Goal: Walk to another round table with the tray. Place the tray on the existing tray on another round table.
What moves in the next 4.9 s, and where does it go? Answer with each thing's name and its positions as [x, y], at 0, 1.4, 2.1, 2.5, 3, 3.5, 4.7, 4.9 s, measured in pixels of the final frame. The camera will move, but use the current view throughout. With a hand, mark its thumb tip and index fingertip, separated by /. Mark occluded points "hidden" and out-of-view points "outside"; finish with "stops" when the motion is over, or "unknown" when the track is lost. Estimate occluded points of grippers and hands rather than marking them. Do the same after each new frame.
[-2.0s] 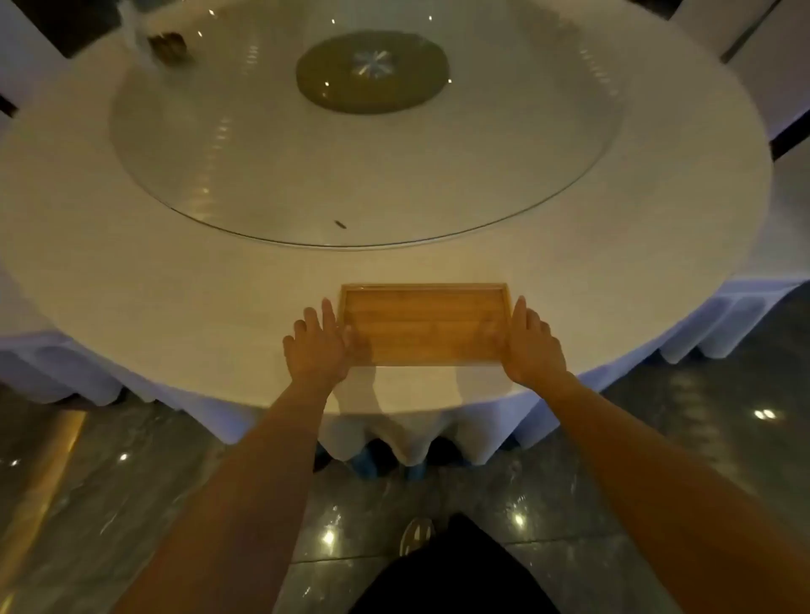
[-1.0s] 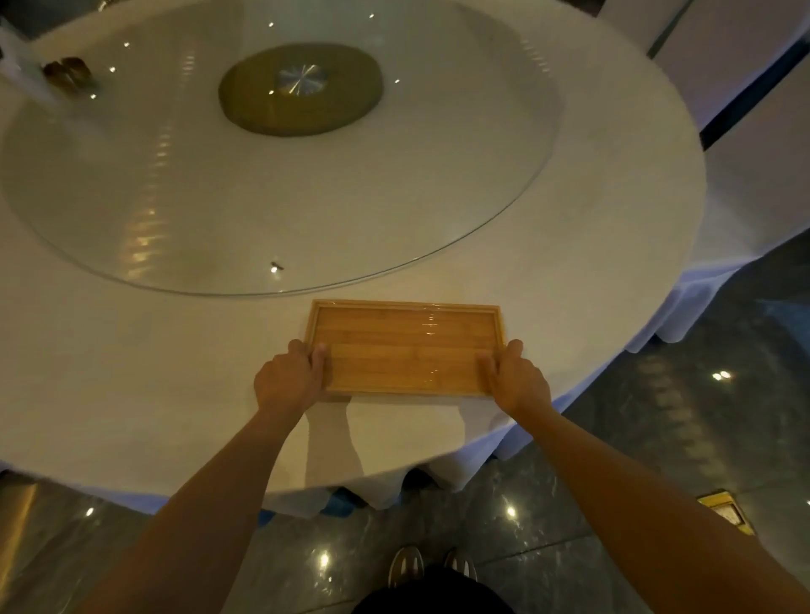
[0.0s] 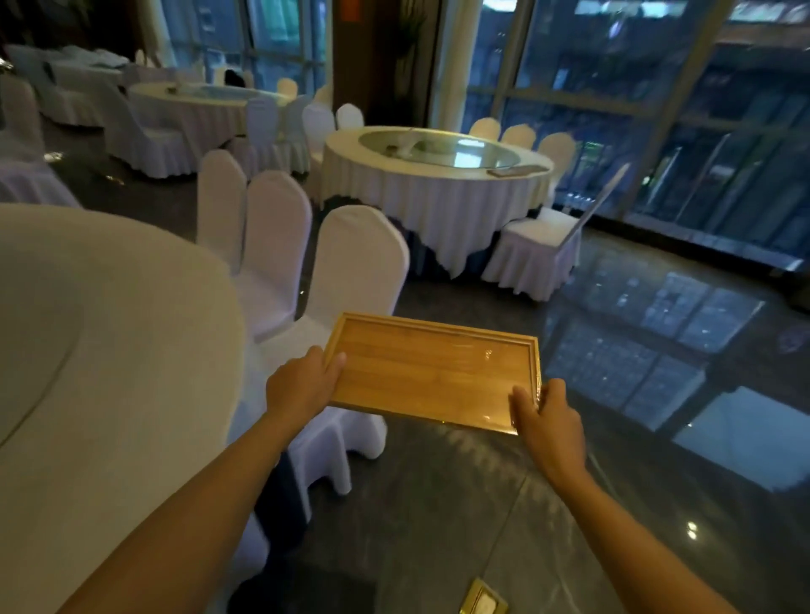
wooden tray: [433, 372] [500, 178] [508, 165] [510, 172] [503, 182] stops
left hand: [338, 351]/[319, 374] [478, 159]/[472, 167] [491, 148]/[484, 154] [498, 158]/[491, 165] [497, 167]/[490, 173] [495, 169]/[489, 175] [512, 161]/[506, 167] [513, 164]/[507, 170]
right hand: [517, 387]/[530, 399] [533, 166]/[537, 171] [533, 152]/[535, 157] [533, 158]/[535, 162] [525, 167]/[526, 171] [521, 169]/[523, 173] [541, 161]/[545, 164] [542, 165]/[546, 168]

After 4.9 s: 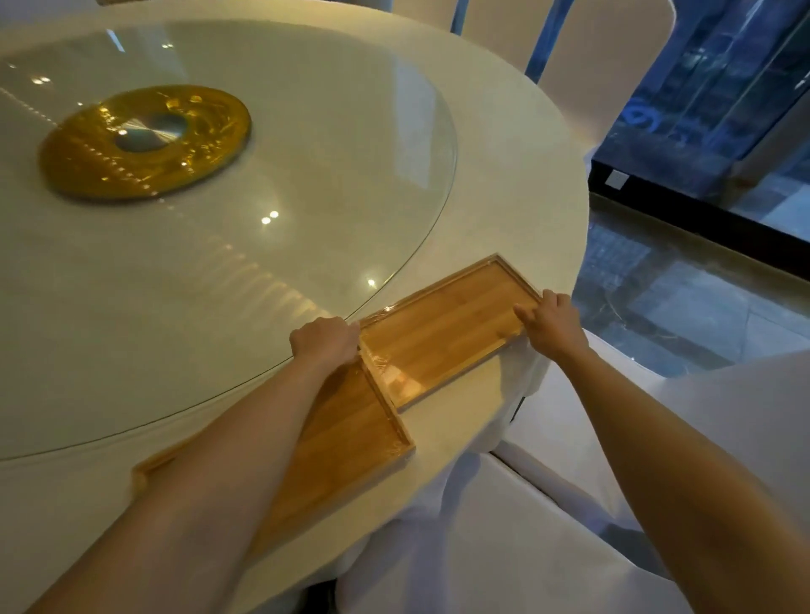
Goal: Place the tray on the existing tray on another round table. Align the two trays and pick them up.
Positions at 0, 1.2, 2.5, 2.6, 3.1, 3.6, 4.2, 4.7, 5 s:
wooden tray: [445, 329] [397, 332] [278, 451] [280, 451] [282, 446] [281, 447] [422, 420] outside hidden
left hand: [355, 317]/[337, 334] [279, 304]/[261, 310] [131, 465]/[121, 476] [129, 466]/[120, 477] [141, 494]/[170, 505] [134, 484]/[157, 491] [289, 382]/[296, 400] outside unknown
right hand: [516, 302]/[540, 297] [491, 324]/[520, 337] [352, 428]/[395, 435] [355, 423]/[399, 419] [357, 412]/[376, 419] [359, 419]/[383, 424] [552, 494]/[544, 502] unknown

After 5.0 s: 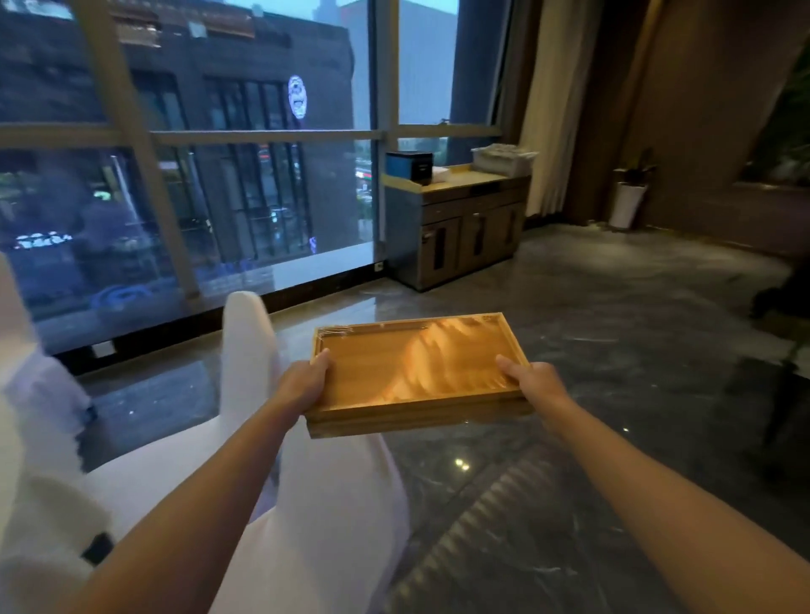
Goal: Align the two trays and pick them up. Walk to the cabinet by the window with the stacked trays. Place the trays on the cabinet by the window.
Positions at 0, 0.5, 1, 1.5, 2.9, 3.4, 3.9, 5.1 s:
wooden tray: [415, 363] [553, 293] [547, 234] [545, 210] [485, 167] [466, 165] [456, 169] [452, 169]
left hand: [327, 350]/[320, 374] [495, 275]/[483, 297] [508, 223]/[499, 239] [519, 202]/[512, 215] [471, 164]/[471, 172] [453, 163]/[451, 170] [445, 170]/[444, 176] [441, 166]/[443, 170]
right hand: [497, 357]/[500, 377] [616, 290]/[614, 308] [586, 230]/[587, 242] [574, 204]/[573, 214] [499, 163]/[499, 169] [477, 161]/[478, 164] [465, 165]/[467, 167] [460, 167]/[460, 171]

